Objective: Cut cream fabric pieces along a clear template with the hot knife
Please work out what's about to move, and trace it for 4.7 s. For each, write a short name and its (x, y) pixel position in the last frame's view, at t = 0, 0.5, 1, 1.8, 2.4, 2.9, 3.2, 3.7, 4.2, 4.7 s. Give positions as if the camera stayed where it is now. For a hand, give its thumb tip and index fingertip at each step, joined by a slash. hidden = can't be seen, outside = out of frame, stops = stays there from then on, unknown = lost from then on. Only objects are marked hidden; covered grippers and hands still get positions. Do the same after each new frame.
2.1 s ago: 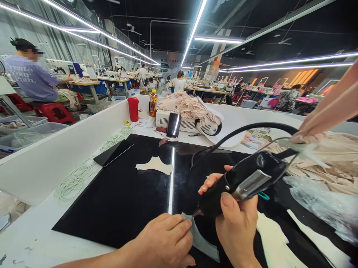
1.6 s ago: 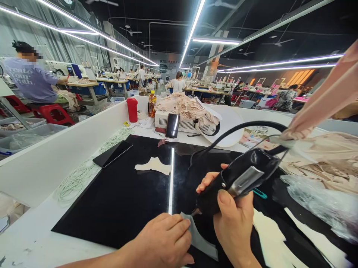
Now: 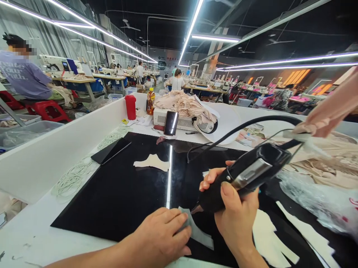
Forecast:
black electric hot knife: (244, 176) (293, 207) (288, 209) (291, 219) (249, 201) (206, 186) (202, 185) (206, 189) (207, 193) (237, 183)
translucent curved fabric piece: (195, 230) (193, 229) (194, 228) (191, 226) (180, 222) (171, 226) (170, 227) (168, 230) (168, 233) (181, 229)
left hand: (194, 252)/(188, 231) (191, 250)/(191, 233) (200, 261)/(201, 236) outside/(212, 245) (155, 238)/(163, 218) (158, 231)/(159, 224) (157, 232)/(158, 224) (151, 223)/(158, 221) (149, 227)/(162, 232) (169, 248)/(181, 218)
right hand: (219, 178)/(227, 169) (259, 209)/(261, 192) (251, 211)/(258, 201) (253, 218)/(260, 214) (217, 204)/(224, 192) (178, 191)/(191, 178) (175, 189)/(185, 177) (176, 192)/(187, 179) (180, 197)/(189, 184) (204, 182)/(217, 173)

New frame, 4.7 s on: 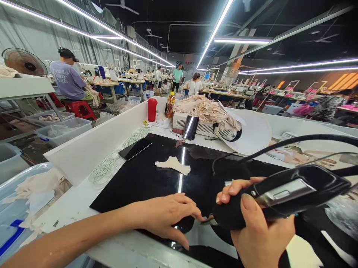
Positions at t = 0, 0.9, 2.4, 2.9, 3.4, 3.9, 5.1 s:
black electric hot knife: (280, 197) (267, 205) (267, 189) (268, 196) (279, 211) (299, 198) (269, 200)
translucent curved fabric piece: (204, 234) (201, 237) (193, 215) (192, 217) (193, 217) (200, 215) (199, 215)
left hand: (190, 250)/(204, 223) outside/(207, 224) (199, 249)/(202, 211) (197, 249)/(202, 211) (198, 249)/(201, 211) (189, 214)/(194, 218) (191, 242)/(198, 223)
right hand: (239, 189)/(253, 183) (229, 200)/(240, 189) (231, 182)/(247, 177) (231, 190)/(243, 183) (238, 204)/(248, 195) (257, 191)/(276, 186) (233, 196)/(247, 187)

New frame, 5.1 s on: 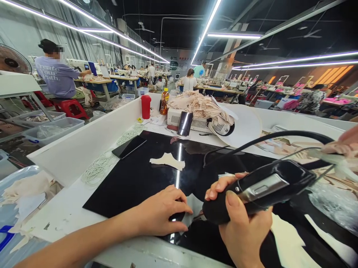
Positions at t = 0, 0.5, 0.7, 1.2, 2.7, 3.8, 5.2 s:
black electric hot knife: (257, 190) (251, 196) (260, 196) (282, 192) outside stops
translucent curved fabric piece: (193, 208) (190, 209) (192, 211) (194, 214) (186, 214) (169, 160) (166, 159)
left hand: (185, 235)/(193, 216) (189, 241)/(193, 218) (190, 243)/(193, 220) (191, 247)/(200, 221) (183, 205)/(186, 206) (165, 157)/(165, 159) (207, 217)/(210, 222)
right hand: (223, 187)/(236, 179) (218, 195)/(229, 185) (227, 191)/(238, 182) (242, 185)/(258, 179) (196, 209)/(193, 194) (175, 159)/(173, 162) unknown

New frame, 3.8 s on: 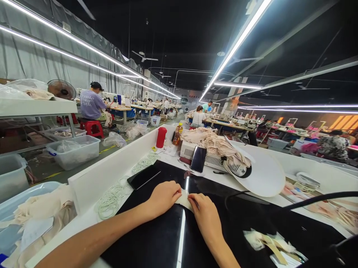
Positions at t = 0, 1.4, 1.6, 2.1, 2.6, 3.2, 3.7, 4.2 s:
left hand: (180, 194)/(179, 196) outside outside outside outside outside outside outside

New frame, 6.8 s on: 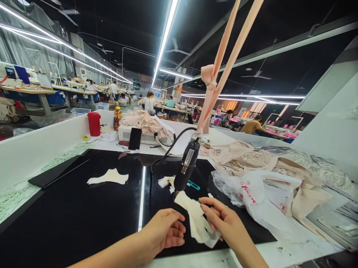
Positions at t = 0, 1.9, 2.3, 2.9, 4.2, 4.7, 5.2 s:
translucent curved fabric piece: (210, 229) (140, 234) (130, 239) (127, 226) (140, 220) stops
thin white fabric strip: hidden (220, 211) (220, 211) (220, 211) (220, 211) (234, 204) (253, 217)
left hand: (180, 213)/(183, 220) (134, 220)/(135, 221) (131, 224)/(131, 224) (128, 205)/(128, 210) (124, 228)/(133, 220) (122, 229)/(132, 221) (124, 228)/(135, 223)

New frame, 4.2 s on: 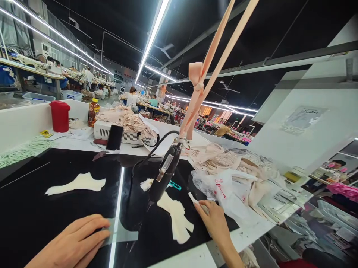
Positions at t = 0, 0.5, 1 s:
thin white fabric strip: (196, 203) (215, 205) (240, 221)
right hand: (196, 203)/(198, 206) (218, 201)/(218, 206) (244, 217)/(244, 226)

